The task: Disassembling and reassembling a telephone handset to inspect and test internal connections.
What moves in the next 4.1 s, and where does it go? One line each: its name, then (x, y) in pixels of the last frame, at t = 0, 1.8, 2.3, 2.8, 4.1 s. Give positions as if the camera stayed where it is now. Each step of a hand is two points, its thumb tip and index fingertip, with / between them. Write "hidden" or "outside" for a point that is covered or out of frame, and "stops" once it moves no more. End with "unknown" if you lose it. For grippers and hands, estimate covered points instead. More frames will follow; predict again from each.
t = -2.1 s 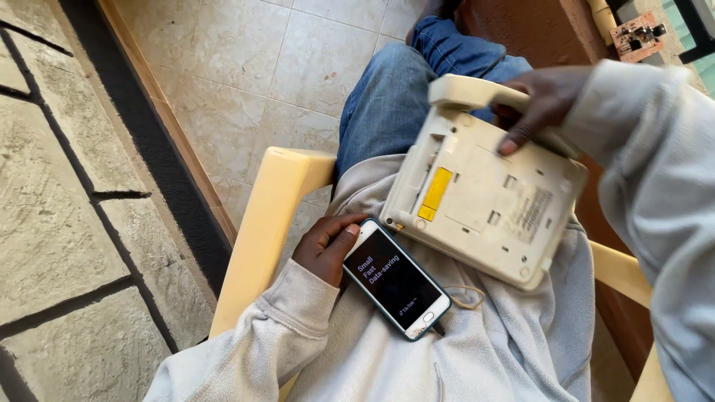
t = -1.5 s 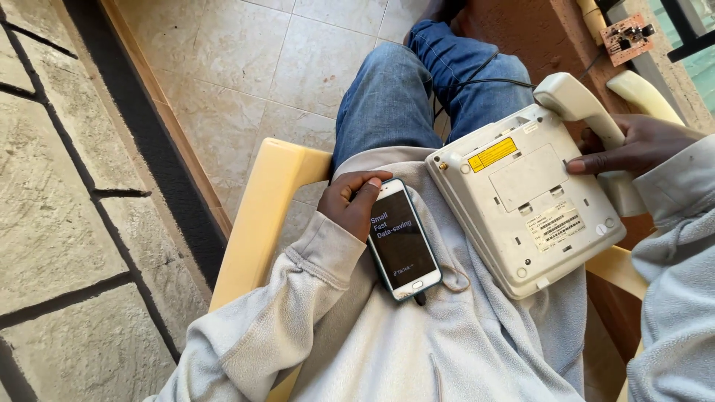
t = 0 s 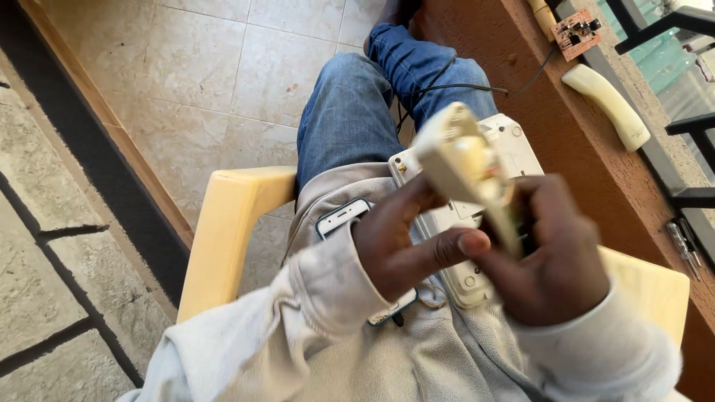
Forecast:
open telephone handset body with wiring: (483, 184) (341, 166) (342, 192) (360, 203) (355, 203)
cream handset back cover: (609, 103) (655, 125) (480, 267) (510, 240) (426, 188)
left hand: (479, 237)/(486, 177) (328, 178)/(362, 122) (334, 198)/(375, 170) (362, 213)/(382, 151) (378, 233)/(399, 155)
right hand: (463, 239)/(506, 204) (609, 192)/(633, 169) (475, 311)/(517, 273) (551, 272)/(497, 249) (454, 279)/(451, 255)

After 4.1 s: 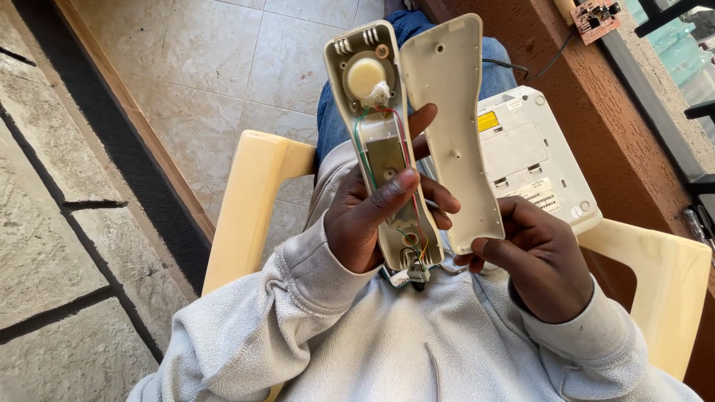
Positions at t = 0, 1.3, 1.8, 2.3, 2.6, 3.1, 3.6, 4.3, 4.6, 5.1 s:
open telephone handset body with wiring: (385, 154) (338, 129) (332, 129) (338, 133) (348, 139) (331, 120) (347, 124) (342, 124) (347, 125) (348, 128)
cream handset back cover: (456, 140) (498, 192) (514, 204) (481, 146) stops
left hand: (412, 175)/(427, 112) (355, 134)/(350, 69) (384, 154)/(326, 78) (384, 158)/(337, 83) (381, 164)/(345, 89) (399, 180)/(325, 61) (418, 202)/(343, 76) (415, 176)/(338, 73) (405, 180)/(341, 72) (392, 154)/(343, 71)
right hand: (475, 243)/(472, 221) (495, 250)/(518, 181) (520, 273)/(551, 216) (569, 297)/(590, 234) (461, 250)/(466, 209) (434, 208)/(450, 174) (456, 204)/(485, 168) (447, 212)/(475, 182) (449, 213)/(481, 183) (449, 218)/(481, 188)

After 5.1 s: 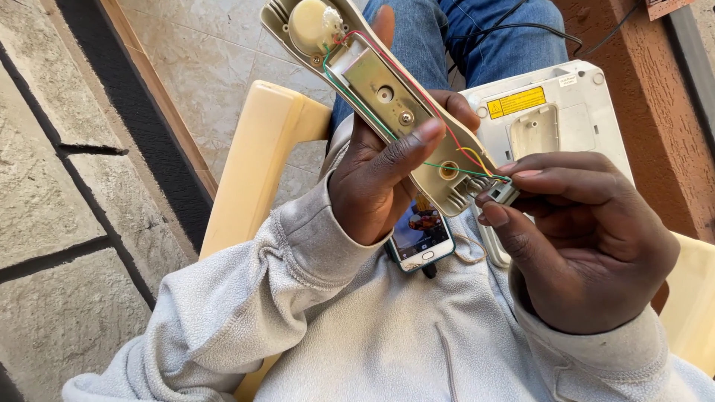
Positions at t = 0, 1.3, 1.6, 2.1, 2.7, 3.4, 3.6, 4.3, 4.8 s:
open telephone handset body with wiring: (380, 92) (387, 88) (383, 88) (375, 91) (371, 91) (362, 89) (363, 91) (365, 92) (377, 89)
left hand: (435, 129)/(379, 18) (446, 132)/(414, 22) (441, 124)/(430, 34) (438, 128)/(434, 76) (445, 138)/(443, 85) (444, 138)/(443, 83) (447, 144)/(447, 87) (447, 142)/(446, 88) (434, 116)/(429, 61)
right hand: (485, 211)/(529, 179) (477, 207)/(497, 164) (473, 210)/(499, 174) (473, 197)/(494, 178) (467, 198)/(493, 173) (464, 194)/(494, 170) (463, 193)/(493, 173) (468, 184)/(491, 175) (471, 183)/(492, 163)

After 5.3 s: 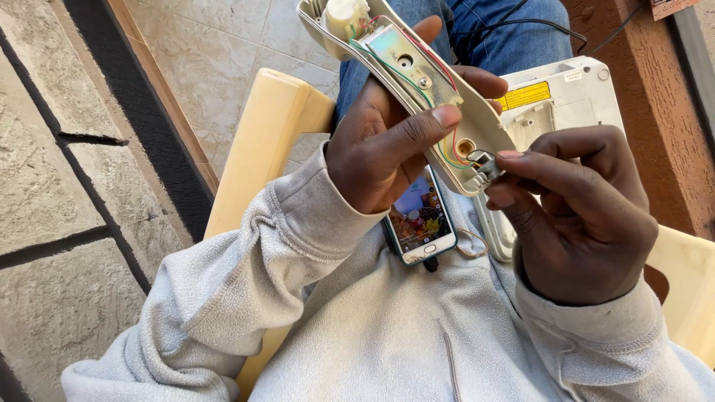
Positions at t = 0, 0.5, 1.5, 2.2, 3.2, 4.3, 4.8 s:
open telephone handset body with wiring: (410, 80) (442, 106) (441, 124) (447, 127) (441, 137) (440, 127) (428, 95)
left hand: (450, 115)/(440, 27) (460, 122)/(471, 74) (454, 132)/(473, 127) (458, 147)/(479, 130) (445, 159)/(453, 159) (437, 136)/(444, 141) (432, 116)/(453, 90)
right hand: (487, 187)/(512, 157) (463, 211)/(499, 185) (458, 230)/(460, 200) (450, 248)/(455, 231) (434, 237)/(444, 223) (437, 235)/(462, 218) (482, 216)/(514, 160)

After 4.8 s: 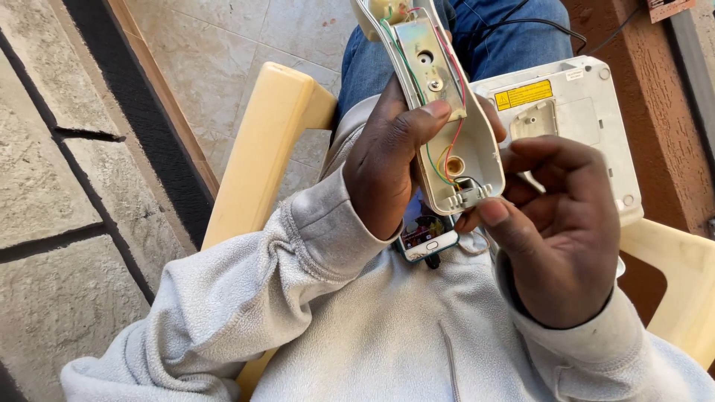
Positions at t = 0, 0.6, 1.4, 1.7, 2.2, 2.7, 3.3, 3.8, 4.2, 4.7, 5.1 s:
open telephone handset body with wiring: (433, 89) (447, 70) (429, 64) (385, 101) (382, 269) (482, 299) (607, 266) (524, 280) (530, 284) (519, 292) (530, 301)
left hand: (438, 109)/(458, 84) (468, 112)/(478, 25) (503, 183)/(457, 17) (525, 234)/outside (546, 237)/(502, 83) (560, 276)/(569, 200) (517, 186)/(527, 164) (532, 211)/(528, 180) (545, 236)/(516, 227) (539, 237)/(496, 238) (555, 268)/(509, 256)
right hand: (486, 211)/(518, 156) (511, 204)/(519, 139) (532, 208)/(514, 144) (547, 204)/(516, 137) (548, 194)/(491, 154) (591, 181)/(509, 162) (667, 146)/(584, 136) (571, 189)/(545, 170) (573, 214)/(532, 198) (548, 237)/(517, 226) (566, 259)/(539, 252)

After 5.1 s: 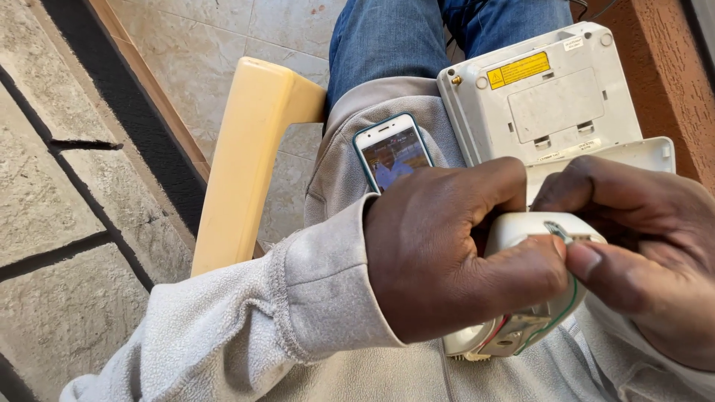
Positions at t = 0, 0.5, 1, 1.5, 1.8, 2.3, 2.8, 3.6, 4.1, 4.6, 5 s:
open telephone handset body with wiring: (525, 293) (526, 291) (529, 268) (543, 206) (422, 106) (383, 58) (422, 107) (465, 137) (489, 156) (493, 169) (491, 183)
cream handset back cover: (620, 159) (620, 159) (620, 159) (620, 159) (620, 159) (557, 186) (659, 95) hidden hidden hidden (684, 187)
left hand: (547, 258)/(500, 245) (542, 259)/(493, 244) (548, 223)/(507, 223) (520, 196)/(581, 245) (365, 50)/(512, 61) (329, 20)/outside (372, 57)/(489, 77) (481, 162)/(511, 92) (508, 190)/(513, 121) (511, 204)/(518, 118) (515, 203)/(518, 115)
right hand: (562, 245)/(536, 238) (561, 250)/(539, 237) (562, 218)/(536, 212) (679, 101)/(570, 132) (568, 167)/(576, 134) (544, 211)/(532, 160) (637, 154)/(580, 115) outside/(569, 88) (666, 158)/(558, 93) (649, 162)/(554, 97) (648, 152)/(534, 118)

